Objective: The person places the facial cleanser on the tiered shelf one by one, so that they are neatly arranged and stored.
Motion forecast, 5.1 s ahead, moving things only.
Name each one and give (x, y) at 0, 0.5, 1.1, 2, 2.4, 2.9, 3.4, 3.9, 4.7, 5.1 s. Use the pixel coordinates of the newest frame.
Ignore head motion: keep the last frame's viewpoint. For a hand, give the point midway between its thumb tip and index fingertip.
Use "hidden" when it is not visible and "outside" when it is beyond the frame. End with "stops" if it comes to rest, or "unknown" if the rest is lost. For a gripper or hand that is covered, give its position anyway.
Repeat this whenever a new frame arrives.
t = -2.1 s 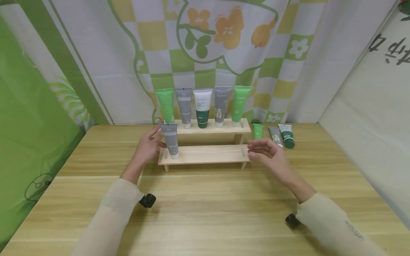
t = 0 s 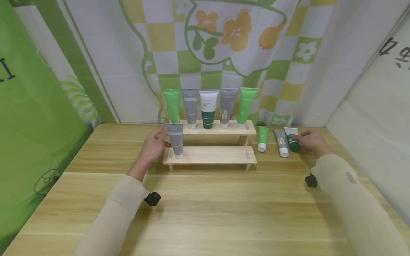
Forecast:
white and dark green tube: (292, 139) (292, 140) (293, 141) (291, 138) (284, 136) (268, 138) (242, 142) (217, 143) (198, 141) (197, 140)
right hand: (300, 136) (295, 142) (294, 144) (292, 140) (286, 139) (271, 142) (246, 147) (221, 147) (204, 144) (202, 143)

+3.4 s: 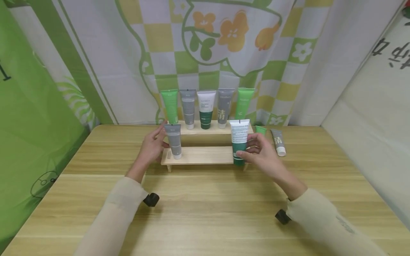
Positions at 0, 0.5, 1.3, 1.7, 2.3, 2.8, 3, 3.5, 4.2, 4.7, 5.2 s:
white and dark green tube: (240, 142) (215, 143) (197, 141) stops
right hand: (244, 146) (219, 147) (202, 144) (200, 143) (199, 143) (199, 144) (200, 145) (210, 147) (241, 148) (264, 144) (283, 138)

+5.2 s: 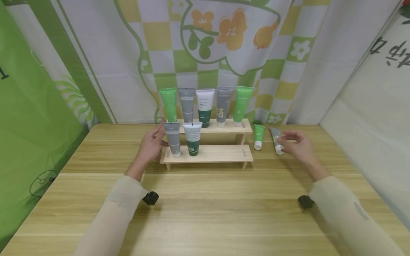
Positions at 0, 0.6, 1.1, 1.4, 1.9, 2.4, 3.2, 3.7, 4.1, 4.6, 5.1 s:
gray tube with gold lettering: (277, 140) (277, 140) (278, 140) (277, 140) (275, 139) (275, 140) (275, 139) (273, 139) (268, 141) (250, 140) (232, 137)
right hand: (281, 136) (283, 134) (281, 137) (280, 139) (277, 142) (277, 141) (277, 139) (275, 139) (270, 142) (252, 143) (235, 141)

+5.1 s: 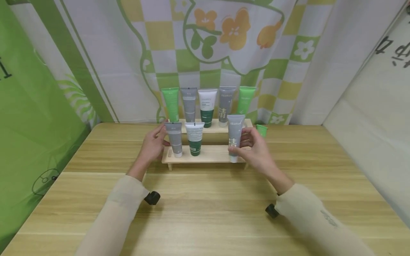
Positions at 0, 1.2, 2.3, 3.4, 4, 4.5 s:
gray tube with gold lettering: (234, 137) (216, 137) stops
right hand: (237, 141) (218, 139) (217, 140) (250, 144) (269, 139) (272, 133)

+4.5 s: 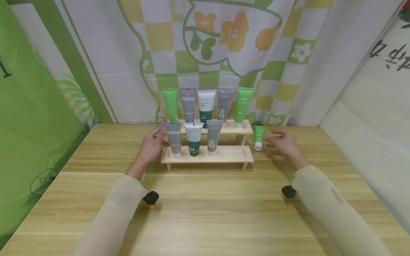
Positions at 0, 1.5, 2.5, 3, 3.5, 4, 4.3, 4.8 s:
light green tube with white cap: (259, 138) (257, 136) (257, 136) (264, 136) (264, 139) (255, 138) (247, 138) (238, 139)
right hand: (270, 133) (258, 138) (259, 138) (265, 137) (267, 140) (257, 142) (250, 143) (241, 143)

